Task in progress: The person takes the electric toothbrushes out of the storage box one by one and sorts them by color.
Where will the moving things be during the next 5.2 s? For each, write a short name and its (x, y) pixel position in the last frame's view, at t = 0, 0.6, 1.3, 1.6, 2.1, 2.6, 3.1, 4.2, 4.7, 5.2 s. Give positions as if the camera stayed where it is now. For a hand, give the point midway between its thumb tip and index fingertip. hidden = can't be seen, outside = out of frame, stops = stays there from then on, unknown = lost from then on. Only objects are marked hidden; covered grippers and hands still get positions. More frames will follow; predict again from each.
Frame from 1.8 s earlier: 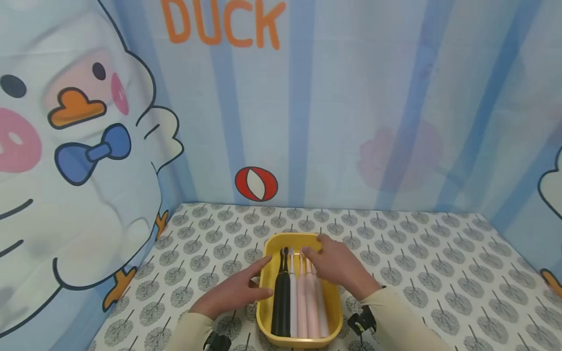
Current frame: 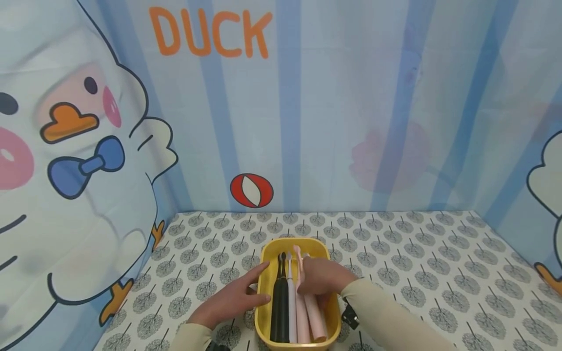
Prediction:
pink electric toothbrush: (309, 297) (308, 286) (325, 244) (340, 221) (352, 222) (348, 236) stops
right hand: (300, 275) (297, 253) (322, 216) (340, 199) (347, 205) (343, 221) (342, 224) (351, 224) (337, 218) (304, 225)

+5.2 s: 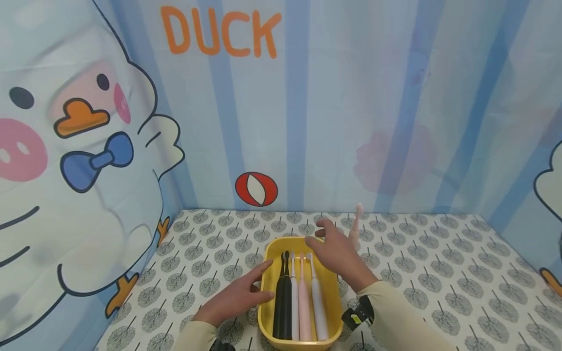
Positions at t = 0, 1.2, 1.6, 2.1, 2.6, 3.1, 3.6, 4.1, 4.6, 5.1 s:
black electric toothbrush: (287, 299) (286, 301) (285, 301) (288, 301) (291, 293) (302, 268) (321, 251) (345, 251) (387, 238) (419, 234)
right hand: (308, 224) (279, 278) (279, 287) (282, 284) (285, 262) (299, 237) (322, 227) (345, 229) (385, 221) (417, 219)

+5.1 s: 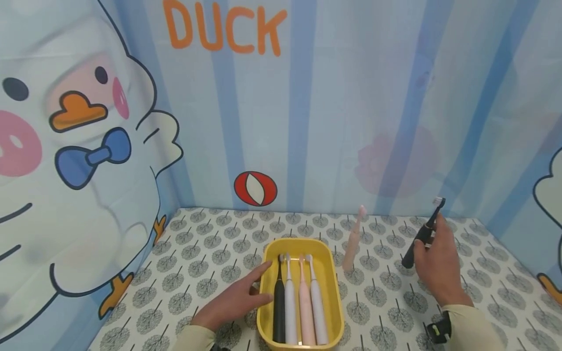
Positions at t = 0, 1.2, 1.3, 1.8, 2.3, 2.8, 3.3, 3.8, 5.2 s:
black electric toothbrush: (421, 238) (433, 249) stops
right hand: (417, 222) (427, 235) (427, 234) (426, 235) (435, 235) (412, 231) (365, 227) (335, 232) (293, 239)

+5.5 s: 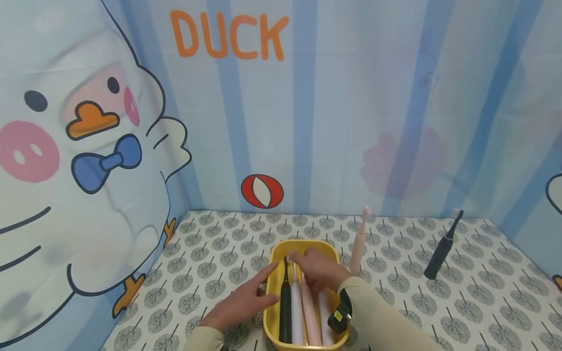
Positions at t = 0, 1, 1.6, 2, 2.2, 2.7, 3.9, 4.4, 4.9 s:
pink electric toothbrush: (308, 304) (307, 306) (305, 303) (312, 293) (317, 282) (330, 256) (374, 247) (369, 257) (368, 257)
right hand: (296, 247) (295, 281) (295, 286) (301, 271) (305, 259) (319, 233) (363, 234) (358, 242) (357, 244)

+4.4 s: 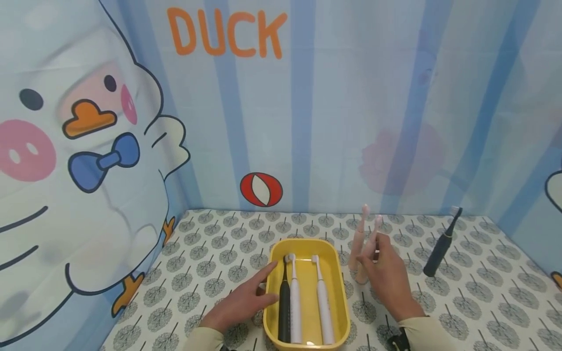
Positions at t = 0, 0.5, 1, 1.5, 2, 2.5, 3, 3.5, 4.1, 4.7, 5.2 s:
right hand: (357, 240) (356, 242) (357, 242) (371, 240) (350, 236) (313, 235) (293, 234) (282, 240) (279, 248) (280, 268) (279, 283)

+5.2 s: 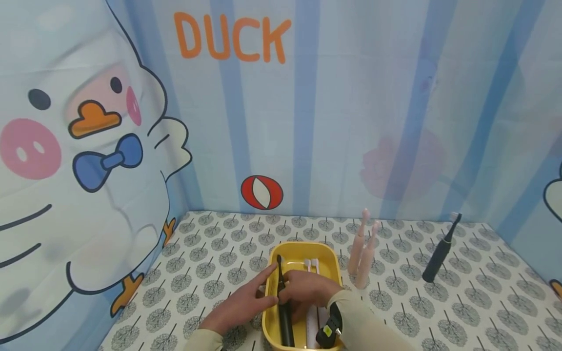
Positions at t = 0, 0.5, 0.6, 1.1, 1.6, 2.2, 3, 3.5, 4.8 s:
black electric toothbrush: (284, 304) (284, 303) (284, 303) (293, 300) (299, 285) (314, 265) (355, 254) (401, 257) (452, 269)
right hand: (278, 286) (279, 285) (280, 284) (286, 275) (294, 259) (313, 243) (352, 236) (395, 241) (446, 254)

